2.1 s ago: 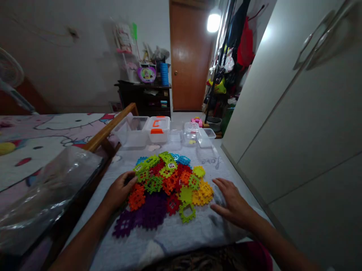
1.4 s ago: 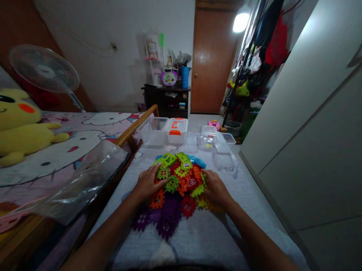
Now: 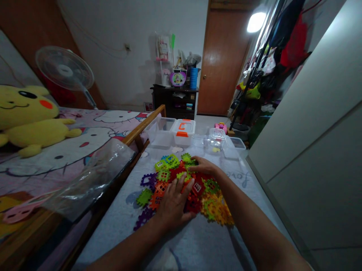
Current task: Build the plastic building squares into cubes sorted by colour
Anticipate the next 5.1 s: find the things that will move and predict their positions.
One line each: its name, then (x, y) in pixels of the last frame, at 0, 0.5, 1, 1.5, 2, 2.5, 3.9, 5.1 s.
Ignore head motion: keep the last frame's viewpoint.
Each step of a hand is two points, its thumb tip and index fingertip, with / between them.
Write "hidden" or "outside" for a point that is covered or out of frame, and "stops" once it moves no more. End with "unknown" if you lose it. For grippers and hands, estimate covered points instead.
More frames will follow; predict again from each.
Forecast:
pile of colourful plastic building squares: (181, 190) (186, 187) (187, 193) (184, 195) (185, 196) (187, 198) (179, 202) (186, 195)
left hand: (192, 212)/(193, 180) (196, 191)/(199, 169) (175, 165)/(173, 159) (177, 168)/(178, 164) (187, 154)/(187, 152) (188, 169)/(190, 165) (163, 164)/(163, 160) (188, 209)/(194, 197)
right hand: (188, 169)/(189, 161) (198, 166)/(196, 162) (208, 175)/(207, 164) (196, 177)/(195, 165) (190, 171)/(186, 169) (219, 181)/(217, 177) (185, 178)/(179, 173) (219, 185)/(216, 181)

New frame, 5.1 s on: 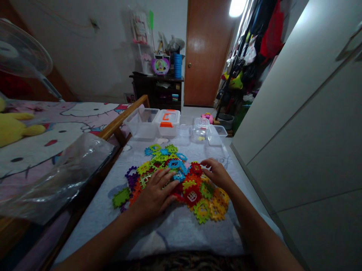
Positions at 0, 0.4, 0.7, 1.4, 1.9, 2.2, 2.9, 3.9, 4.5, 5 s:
pile of colourful plastic building squares: (173, 183) (171, 184) (172, 185) (170, 187) (170, 187) (169, 186) (168, 189) stops
left hand: (174, 195)/(179, 183) (167, 181)/(172, 173) (166, 178)/(170, 171) (144, 167)/(142, 162) (144, 168)/(143, 163) (153, 153)/(152, 148) (165, 156)/(162, 156) (143, 162)/(143, 161) (143, 165)/(143, 162) (144, 166)/(144, 162)
right hand: (202, 170)/(200, 167) (200, 181)/(195, 180) (200, 181)/(196, 180) (216, 162)/(216, 162) (217, 168)/(214, 165) (215, 167)/(216, 163) (215, 167)/(216, 163) (212, 163)/(208, 164) (216, 166)/(212, 165) (197, 177)/(194, 178)

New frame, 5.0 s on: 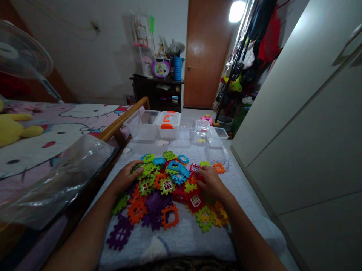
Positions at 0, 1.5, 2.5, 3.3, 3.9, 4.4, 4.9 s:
solid blue building square: hidden hidden (209, 161) (217, 163) stops
blue window building square: (183, 159) (183, 159) (183, 159) (183, 159) (182, 158) (205, 156) (216, 164)
left hand: (144, 168)/(144, 164) (146, 161)/(145, 160) (146, 164)/(145, 161) stops
right hand: (198, 179)/(195, 180) (199, 181)/(198, 173) (212, 159)/(210, 156) (214, 165)/(219, 160) (184, 163)/(184, 162) (210, 152)/(206, 152) (219, 160)/(221, 156)

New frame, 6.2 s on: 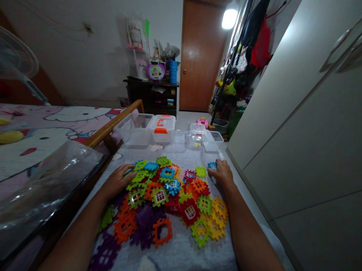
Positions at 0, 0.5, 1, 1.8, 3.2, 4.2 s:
left hand: (137, 173)/(136, 168) (137, 172)/(136, 168) (157, 163)/(159, 161) (171, 170)/(176, 161) (160, 165)/(165, 163) (137, 171)/(138, 167)
right hand: (210, 168)/(215, 163) (211, 165)/(218, 159) (203, 167)/(202, 160) (197, 179)/(190, 173) (200, 171)/(195, 167) (173, 169)/(166, 168)

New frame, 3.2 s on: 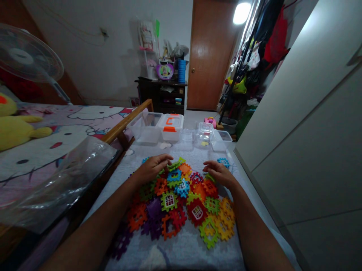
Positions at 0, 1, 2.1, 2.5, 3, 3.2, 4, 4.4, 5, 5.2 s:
green window building square: hidden hidden (182, 161) (182, 161) (182, 161) (182, 161) (190, 161) (200, 164) (204, 157) (208, 161)
left hand: (169, 162)/(173, 160) (148, 167)/(148, 163) stops
right hand: (207, 170)/(203, 166) (181, 167)/(175, 165) (212, 174)/(208, 173) (202, 177)/(197, 175) (206, 173)/(201, 173) (191, 176)/(184, 171) (194, 160)/(190, 158) (203, 170)/(200, 164) (205, 161)/(206, 154) (207, 162)/(212, 158)

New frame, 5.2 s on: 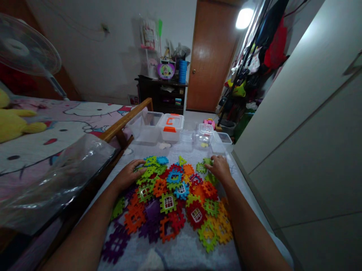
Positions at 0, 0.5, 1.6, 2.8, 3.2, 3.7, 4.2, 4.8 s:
right hand: (207, 163)/(211, 160) (212, 167)/(205, 158) (207, 162)/(204, 155) (214, 166)/(211, 157) (214, 169)/(209, 156) (214, 169)/(209, 156) (225, 162)/(221, 150) (214, 165)/(211, 155)

